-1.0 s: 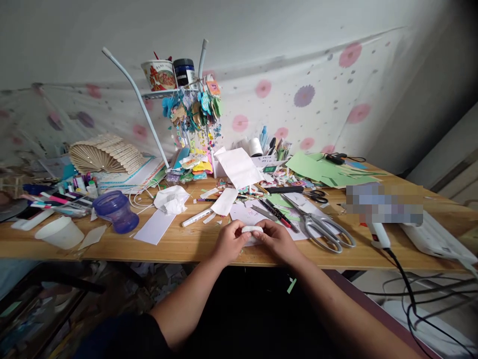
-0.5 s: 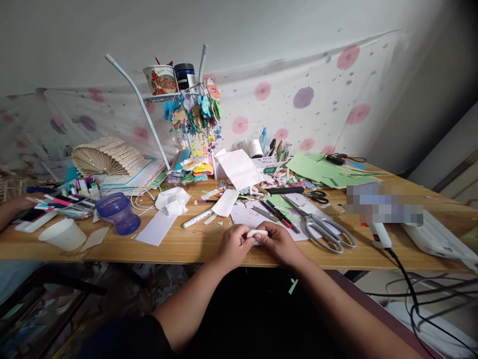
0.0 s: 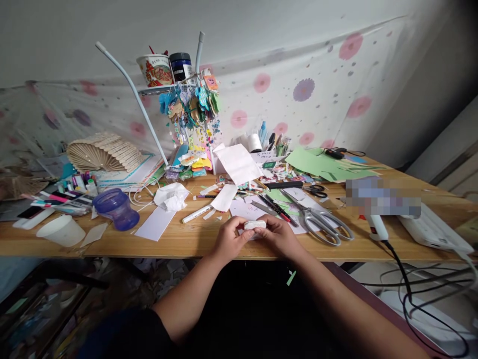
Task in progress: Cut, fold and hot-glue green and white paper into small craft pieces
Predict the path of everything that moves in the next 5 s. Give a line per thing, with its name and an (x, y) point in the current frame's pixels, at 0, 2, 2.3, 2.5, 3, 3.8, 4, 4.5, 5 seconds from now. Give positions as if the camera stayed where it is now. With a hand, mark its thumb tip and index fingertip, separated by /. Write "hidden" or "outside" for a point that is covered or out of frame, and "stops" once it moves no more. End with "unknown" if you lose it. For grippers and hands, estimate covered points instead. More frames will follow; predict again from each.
small folded white paper piece: (255, 225) (237, 217) (237, 217) (240, 221) (242, 219) (242, 223) (241, 222) (241, 220) (258, 239)
yellow marker: hidden hidden hidden hidden hidden hidden hidden (265, 198) (268, 218)
left hand: (252, 230)/(250, 230) (235, 216)/(236, 213) (238, 218)/(237, 215) (238, 217)/(238, 215) (241, 217)/(239, 218) (242, 219)/(240, 222) (242, 220)/(241, 220) (240, 220)/(240, 215) (256, 240)/(257, 238)

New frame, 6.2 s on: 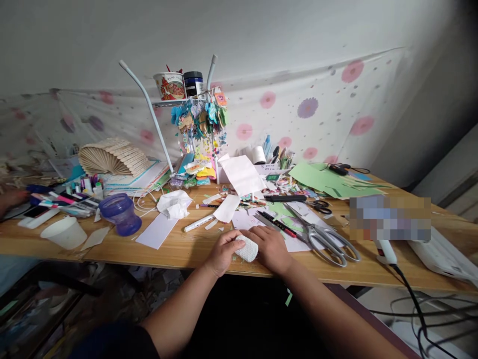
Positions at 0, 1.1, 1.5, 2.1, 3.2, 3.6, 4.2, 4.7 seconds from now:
small folded white paper piece: (246, 248) (241, 234) (245, 232) stops
yellow marker: hidden (271, 219) (279, 249) (271, 253) (265, 255) (265, 252) stops
left hand: (245, 242)/(243, 246) (239, 231)/(240, 234) (243, 231)/(245, 230) (248, 235)/(246, 234) stops
right hand: (245, 242)/(239, 234) (266, 224)/(264, 206) (261, 243)/(267, 222) (256, 244)/(260, 244) (252, 246)/(255, 247) (252, 246)/(254, 246) (256, 243)/(258, 244) (256, 242)/(259, 244)

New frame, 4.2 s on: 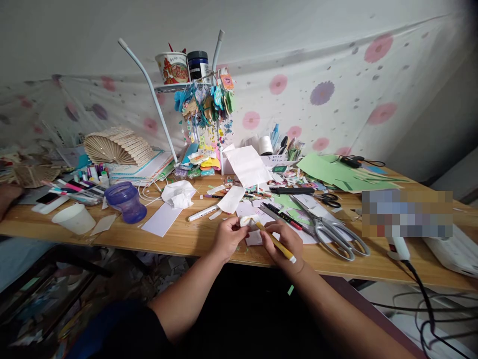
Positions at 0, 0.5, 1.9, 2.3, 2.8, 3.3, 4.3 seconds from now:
left hand: (254, 227)/(251, 224) (253, 226)/(250, 224) (248, 224)/(248, 218) (248, 224)/(249, 221) (247, 223)/(250, 224) (246, 220)/(248, 223) (243, 218)/(244, 222)

